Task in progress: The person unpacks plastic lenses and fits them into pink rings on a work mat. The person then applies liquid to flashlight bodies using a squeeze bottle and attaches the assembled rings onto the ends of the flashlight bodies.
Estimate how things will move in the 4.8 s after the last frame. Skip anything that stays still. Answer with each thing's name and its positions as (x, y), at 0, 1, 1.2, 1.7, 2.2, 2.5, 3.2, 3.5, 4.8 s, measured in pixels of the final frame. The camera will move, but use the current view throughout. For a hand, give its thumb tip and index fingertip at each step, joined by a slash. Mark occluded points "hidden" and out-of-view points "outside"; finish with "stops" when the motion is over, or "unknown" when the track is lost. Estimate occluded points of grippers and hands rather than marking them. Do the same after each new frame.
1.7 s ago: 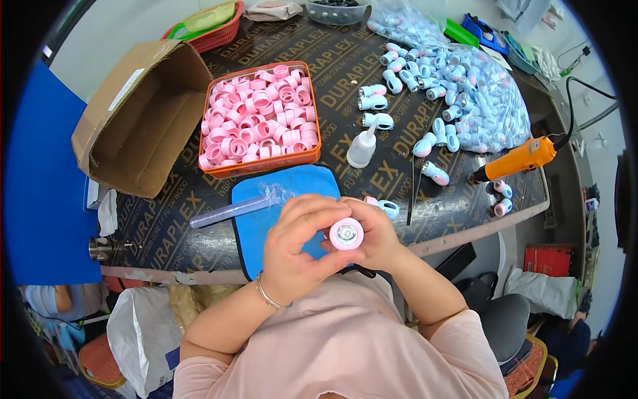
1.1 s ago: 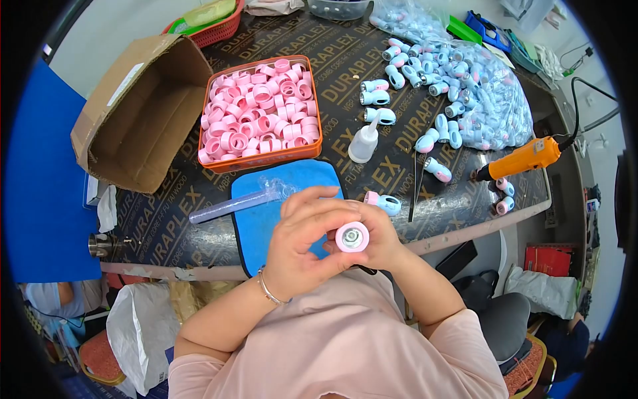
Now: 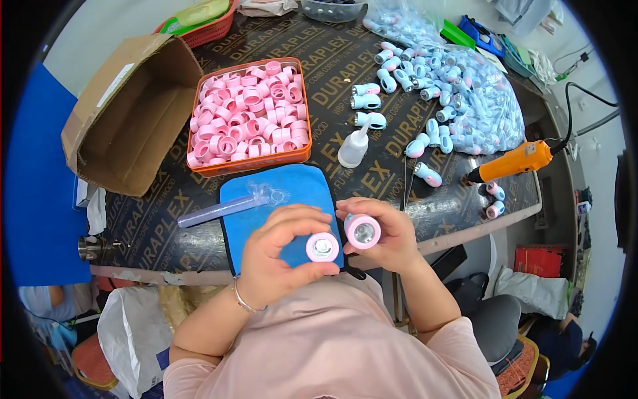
blue flashlight with pink ring: (322, 247) (318, 260) (318, 257) (310, 247) (239, 232) (248, 208) (304, 192) stops
blue flashlight with pink ring: (362, 230) (347, 230) (347, 229) (336, 231) (347, 206) (310, 178) (305, 173) stops
blue flashlight with pink ring: (495, 191) (495, 191) (495, 191) (495, 191) (495, 191) (495, 191) (495, 191) (495, 191) (341, 232)
blue flashlight with pink ring: (494, 209) (494, 209) (494, 209) (494, 209) (494, 209) (494, 209) (494, 209) (494, 209) (361, 266)
left hand: (333, 272)/(322, 229) (333, 288)/(325, 241) (333, 287)/(322, 238) (323, 271)/(311, 229) (250, 243)/(235, 221) (254, 219)/(243, 198) (277, 204)/(269, 184) (266, 216)/(257, 198) (343, 276)/(340, 227)
right hand: (343, 250)/(346, 206) (335, 275)/(333, 216) (334, 268)/(334, 217) (328, 267)/(325, 223) (342, 226)/(345, 195) (309, 194)/(311, 166) (467, 211)/(475, 223) (506, 219)/(510, 195) (332, 280)/(324, 226)

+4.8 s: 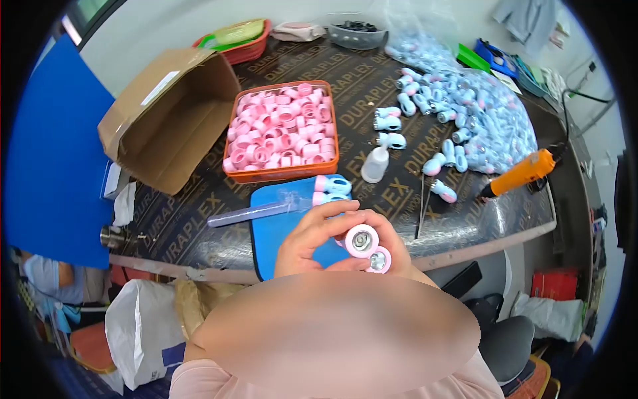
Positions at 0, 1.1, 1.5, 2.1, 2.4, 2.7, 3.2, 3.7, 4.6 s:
blue flashlight with pink ring: (361, 240) (320, 224) (294, 218) (307, 231) (315, 231) (321, 226) (460, 228) (506, 199) (508, 201)
blue flashlight with pink ring: (378, 260) (341, 239) (352, 235) (344, 238) (347, 238) (347, 232) (470, 241) (505, 211) (504, 220)
left hand: (361, 266)/(360, 219) (331, 242)/(321, 196) (306, 240)/(289, 191) (316, 253)/(305, 211) (321, 251)/(311, 211) (324, 247)/(315, 209) (314, 232)/(311, 213) (322, 241)/(319, 225) (292, 256)/(292, 238)
right hand: (351, 274)/(347, 221) (328, 245)/(312, 189) (337, 236)/(333, 178) (334, 241)/(326, 178) (335, 246)/(322, 182) (325, 243)/(322, 200) (459, 236)/(470, 220) (504, 222)/(511, 194) (366, 244)/(365, 225)

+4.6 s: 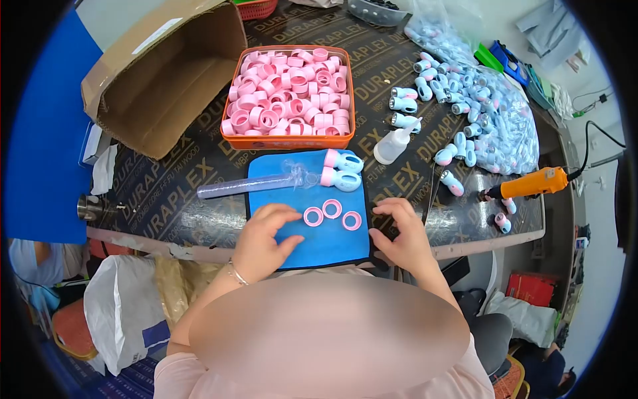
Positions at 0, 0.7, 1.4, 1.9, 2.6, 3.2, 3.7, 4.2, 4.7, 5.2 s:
light blue flashlight body: (403, 105) (403, 105) (403, 105) (403, 105) (403, 105) (403, 105) (403, 105) (408, 110) (406, 199) (390, 209)
light blue flashlight body: (404, 94) (404, 94) (404, 94) (404, 94) (404, 94) (404, 94) (404, 94) (413, 101) (408, 183) (397, 194)
light blue flashlight body: (406, 123) (406, 123) (406, 123) (406, 123) (406, 123) (406, 123) (406, 123) (408, 122) (410, 217) (398, 230)
right hand: (376, 231)/(380, 210) (384, 230)/(390, 219) (384, 230)/(389, 220) (385, 230)/(390, 219) (383, 231)/(390, 219) (412, 197)/(420, 185) (403, 131)/(393, 82) (403, 131)/(415, 92) (408, 224)/(408, 169) (399, 245)/(401, 179)

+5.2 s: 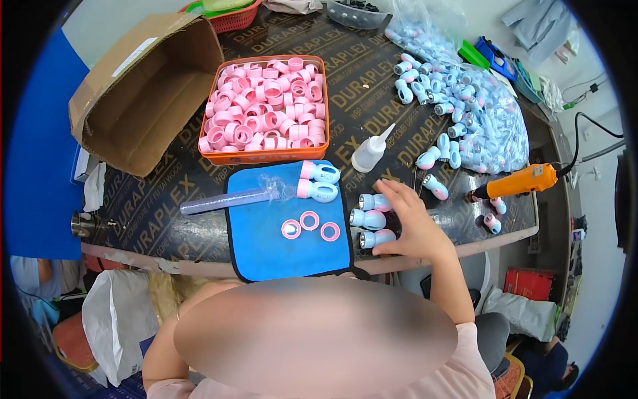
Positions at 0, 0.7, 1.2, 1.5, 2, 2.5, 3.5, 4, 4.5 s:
light blue flashlight body: (368, 218) (369, 220) (369, 220) (371, 220) (352, 218) (325, 252) (319, 258) stops
translucent squeeze bottle: (369, 153) (369, 153) (392, 151) (444, 201) (442, 220) (440, 257) (430, 269) (432, 272) (436, 271)
left hand: (253, 312)/(258, 299) (285, 263)/(283, 238) (338, 246)/(344, 224) (351, 229)/(354, 210) (339, 209)/(348, 182) (328, 254)/(333, 218) (323, 259)/(328, 223) (317, 259)/(334, 229) (306, 251)/(336, 225)
right hand: (379, 254)/(378, 187) (397, 202)/(393, 178) (378, 164)/(391, 136) (431, 218)/(449, 184) (439, 241)/(443, 198) (427, 279)/(453, 239) (416, 284)/(443, 256) (418, 286)/(446, 259) (420, 285)/(450, 261)

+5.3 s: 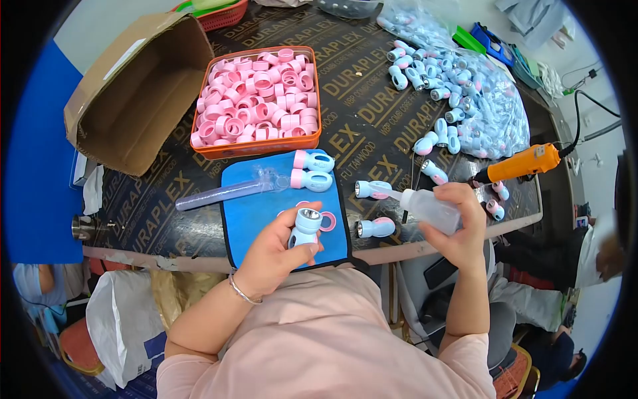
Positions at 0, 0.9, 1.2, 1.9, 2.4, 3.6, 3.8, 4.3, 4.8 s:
light blue flashlight body: (305, 230) (289, 219) (286, 219) (351, 208) (328, 224) hidden hidden (361, 156) (359, 156)
translucent squeeze bottle: (431, 210) (400, 130) (381, 118) stops
pink plastic ring: (326, 221) (326, 221) (326, 221) (326, 221) hidden hidden (314, 223) (346, 153) (344, 154)
left hand: (318, 248)/(319, 208) (298, 229)/(296, 198) (296, 236)/(282, 196) (308, 260)/(289, 216) (322, 237)/(318, 220) (306, 240)/(300, 177) (300, 250)/(294, 189) (290, 256)/(277, 200) (298, 252)/(293, 204)
right hand: (425, 225)/(438, 196) (397, 128)/(388, 120) (365, 133)/(383, 116) (352, 220)/(354, 191) (338, 238)/(330, 216) (329, 230)/(322, 210) (329, 230)/(323, 211) (355, 167)/(362, 149) (376, 203)/(377, 181)

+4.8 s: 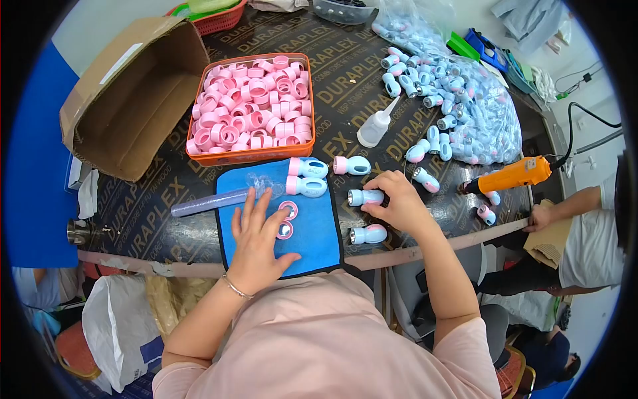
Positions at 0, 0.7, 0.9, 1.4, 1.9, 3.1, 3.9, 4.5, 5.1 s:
light blue flashlight body: (367, 198) (291, 238) (285, 232) (293, 233) (293, 240) (289, 251) (285, 256) (272, 237) (317, 209)
translucent squeeze bottle: (374, 129) (374, 129) (374, 129) (369, 160) (388, 214) (383, 226) (404, 213) (365, 134) (347, 137)
left hand: (293, 258)/(287, 212) (291, 253)/(288, 222) (276, 240)/(284, 213) (285, 239)/(294, 208) (280, 240)/(288, 218) (268, 244)/(289, 226) (257, 250)/(296, 233) (267, 254)/(266, 217) (282, 250)/(269, 216)
right hand: (369, 210)/(370, 189) (296, 261)/(298, 223) (386, 154)/(411, 136) (376, 175)/(372, 139) (396, 225)/(381, 189) (392, 235)/(374, 207) (393, 222)/(402, 188) (356, 149)/(375, 126) (311, 227)/(311, 194)

